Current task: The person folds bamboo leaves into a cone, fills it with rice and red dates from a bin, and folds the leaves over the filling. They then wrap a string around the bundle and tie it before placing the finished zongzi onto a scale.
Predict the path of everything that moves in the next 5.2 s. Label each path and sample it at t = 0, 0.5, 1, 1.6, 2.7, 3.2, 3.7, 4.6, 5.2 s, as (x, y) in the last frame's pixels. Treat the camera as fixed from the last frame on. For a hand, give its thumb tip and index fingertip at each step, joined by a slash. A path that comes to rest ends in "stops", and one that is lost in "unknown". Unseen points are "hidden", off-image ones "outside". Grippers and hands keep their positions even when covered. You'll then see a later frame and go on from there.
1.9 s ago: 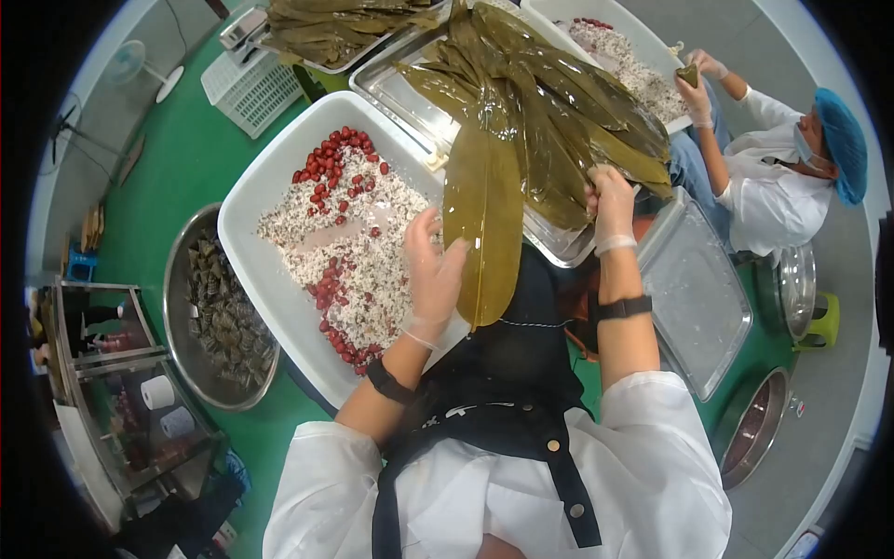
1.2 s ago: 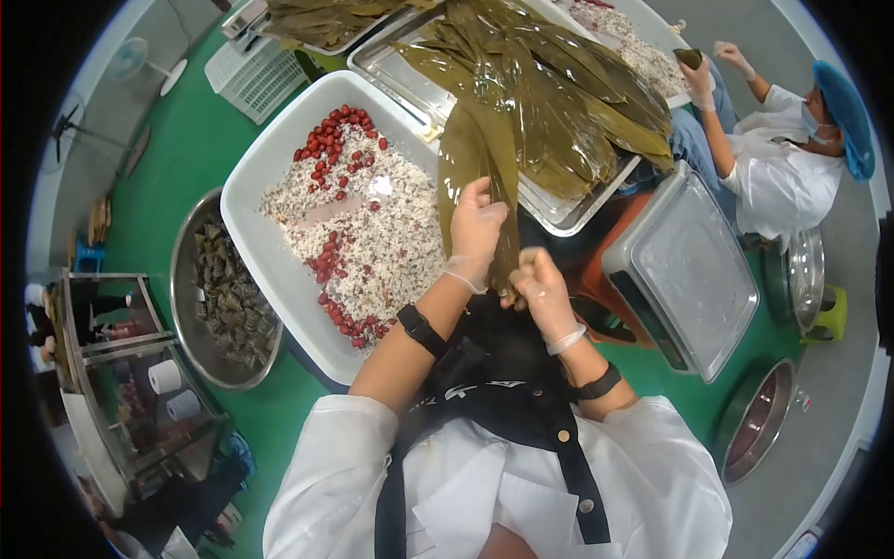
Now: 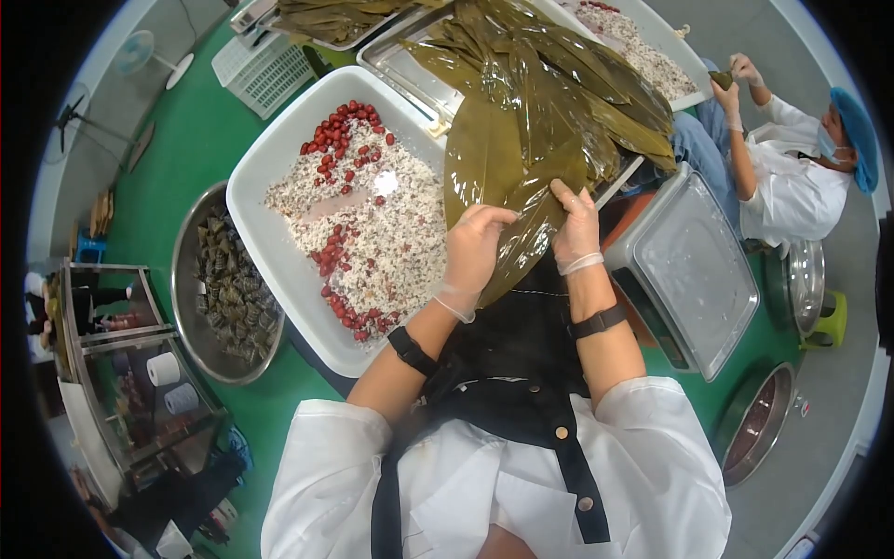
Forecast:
bamboo leaf wrapper: (482, 165) (479, 156) (476, 141) (482, 166) (467, 210) (458, 226) (461, 223) (464, 182) (440, 161)
bamboo leaf: (534, 217) (545, 173) (547, 187) (498, 165) hidden hidden hidden hidden hidden
left hand: (496, 221)/(511, 213) (524, 217)/(527, 182) (524, 206)/(486, 146) (479, 192)/(474, 189) (458, 236)/(463, 217) (442, 267)/(445, 242) (442, 245)/(452, 232) (409, 205)/(426, 193) (406, 218)/(411, 195)
right hand: (556, 183)/(556, 168) (558, 167)/(561, 158) (575, 151)/(569, 135) (497, 94)/(496, 87) (465, 196)/(455, 176) (470, 189)/(475, 136) (480, 214)/(468, 173) (510, 151)/(496, 139) (503, 137)/(481, 122)

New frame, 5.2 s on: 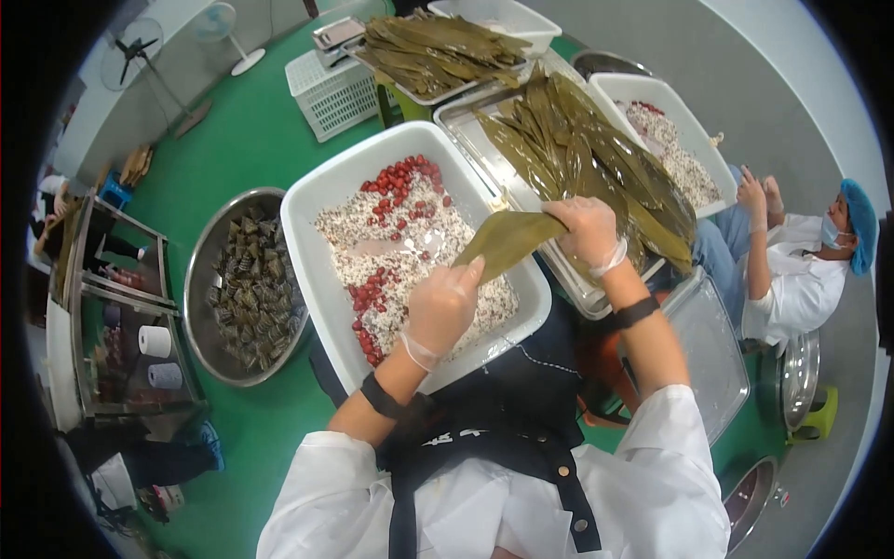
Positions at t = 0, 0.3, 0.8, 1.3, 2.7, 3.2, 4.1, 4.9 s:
bamboo leaf wrapper: (508, 239) (501, 238) (488, 262) (482, 270) (414, 264) (435, 291) (401, 318) (320, 331)
left hand: (472, 281)/(482, 262) (483, 324)/(486, 290) (470, 228)/(456, 192) (454, 216)/(467, 190) (352, 205)/(382, 190) (352, 210)/(385, 208) (355, 281)/(381, 264) (264, 294)/(283, 282)
right hand: (560, 228)/(546, 213) (549, 209)/(544, 193) (489, 243)/(484, 217) (482, 250)/(470, 216) (443, 256)/(433, 234) (437, 265)/(439, 256) (394, 307)/(382, 291) (425, 321)/(420, 319)

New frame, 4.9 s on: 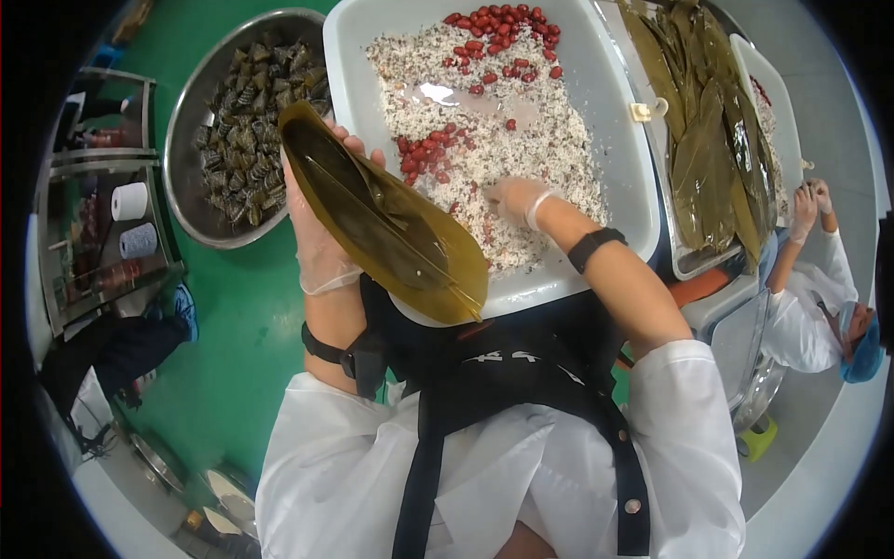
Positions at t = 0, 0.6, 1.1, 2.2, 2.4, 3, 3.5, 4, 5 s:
bamboo leaf wrapper: (380, 217) (512, 228) (471, 223) (492, 233) (458, 217) (488, 236) (519, 254) (494, 238) (487, 234)
red date: (510, 124) (510, 124) (507, 121) (423, 142) (406, 148) (433, 166) hidden hidden hidden
left hand: (288, 147)/(328, 128) (437, 151)/(477, 138) (403, 154)/(444, 151) (430, 148)/(473, 135) (380, 147)/(431, 139) (407, 163)/(459, 159) (441, 173)/(492, 163) (413, 158)/(471, 160) (400, 158)/(460, 148)
right hand: (495, 207)/(485, 202) (491, 180)/(492, 181) (521, 126)/(512, 118) (463, 164)/(463, 153) (519, 156)/(516, 152) (532, 219)/(530, 221) (498, 182)/(495, 159) (529, 228)/(530, 226) (522, 179)/(523, 160)

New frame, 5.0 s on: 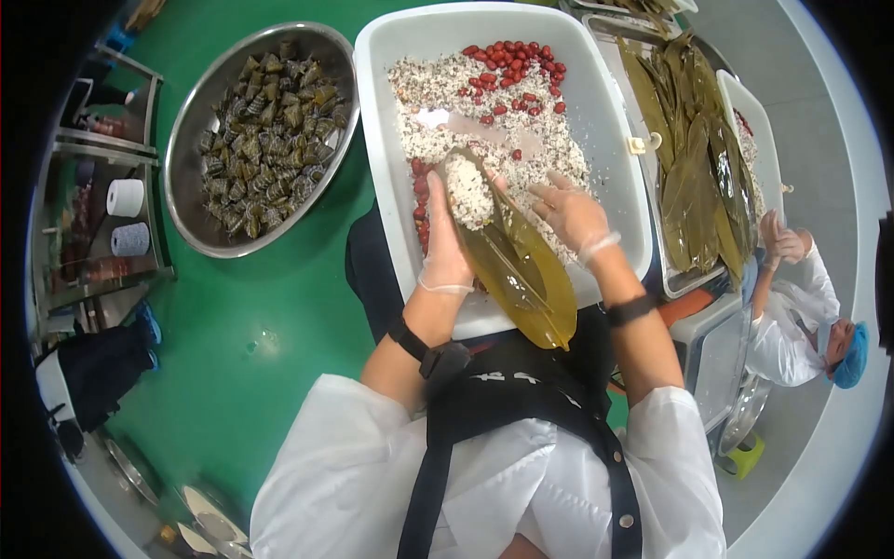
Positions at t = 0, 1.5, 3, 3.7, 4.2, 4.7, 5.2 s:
bamboo leaf wrapper: (506, 249) (682, 470) hidden (688, 457) (622, 343) (569, 293) (606, 320)
left hand: (430, 174)/(485, 169) (735, 418)/(720, 420) unknown
right hand: (533, 203)/(534, 186) (700, 465)/(698, 457) unknown

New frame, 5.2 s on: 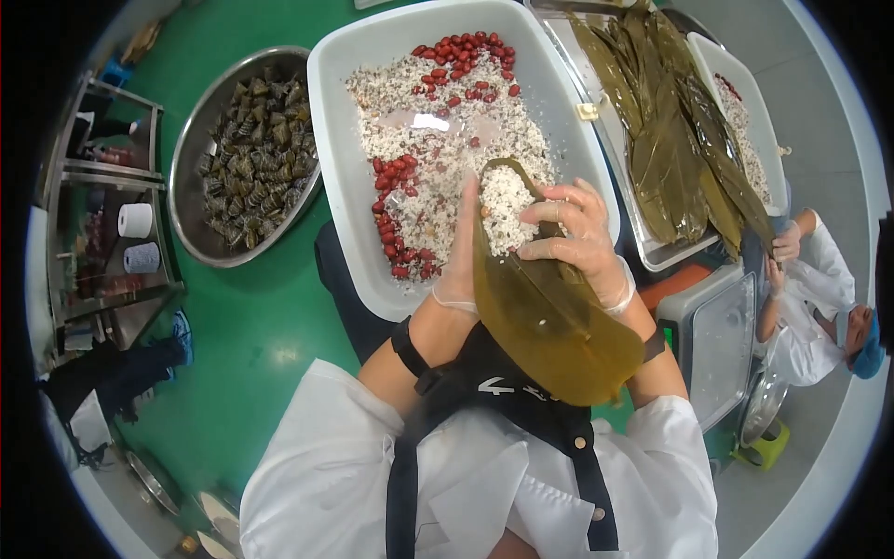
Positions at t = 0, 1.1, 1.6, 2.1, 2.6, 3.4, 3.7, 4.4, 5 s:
bamboo leaf wrapper: (538, 286) (513, 174) (509, 182) (535, 185) (547, 181) (658, 275) (650, 257) (605, 231) (580, 236)
left hand: (471, 177)/(538, 174) (484, 179)/(511, 170) (520, 183)/(511, 173) (527, 190)/(521, 178) (528, 206)/(536, 194) (615, 325)/(602, 254) (616, 304)/(608, 236) (578, 247)/(575, 212) (563, 229)/(565, 215)
right hand: (543, 258)/(533, 255) (519, 212)/(530, 177) (527, 208)/(531, 166) (555, 224)/(546, 176) (547, 225)/(552, 181) (615, 315)/(585, 245) (627, 304)/(611, 242) (595, 254)/(586, 237) (578, 244)/(576, 226)

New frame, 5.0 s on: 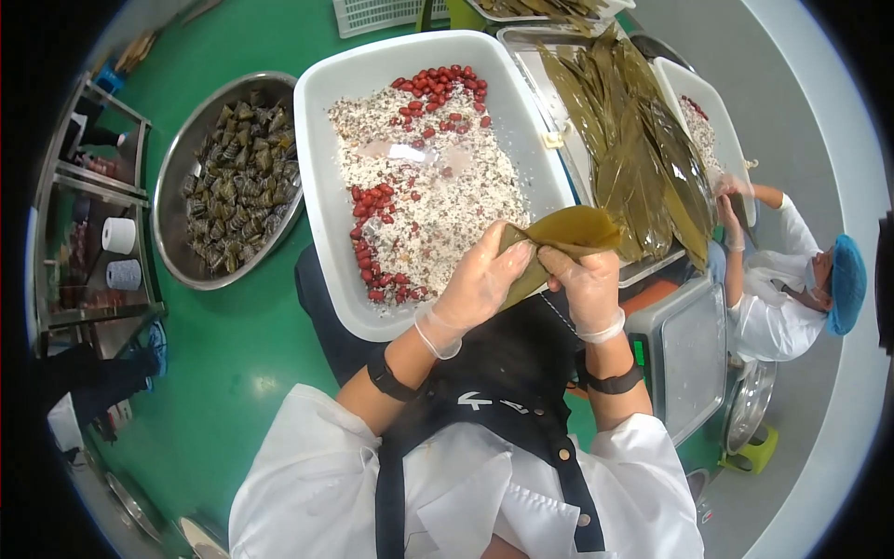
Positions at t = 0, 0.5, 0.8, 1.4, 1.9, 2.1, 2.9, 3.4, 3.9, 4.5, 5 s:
bamboo leaf wrapper: (542, 252) (527, 286) (515, 247) (503, 231) (517, 246) (516, 251) (524, 241) (541, 248) (515, 245) (495, 249) (488, 262)
left hand: (525, 246)/(528, 234) (513, 236)/(529, 242) (503, 205)/(531, 219) (512, 218)/(508, 206) (524, 227)/(522, 219) (526, 233)/(531, 231) (517, 225)/(538, 220) (524, 233)/(556, 243) (496, 236)/(529, 231) (487, 241)/(505, 222) (476, 238)/(499, 241)
right hand: (541, 259)/(538, 243) (542, 292)/(524, 270) (523, 309)/(520, 288) (544, 284)/(543, 273) (535, 278)/(539, 267) (549, 263)/(553, 257) (535, 283)/(533, 258) (528, 296)/(555, 269) (519, 281)/(534, 259) (521, 300)/(535, 263) (509, 295)/(523, 269)

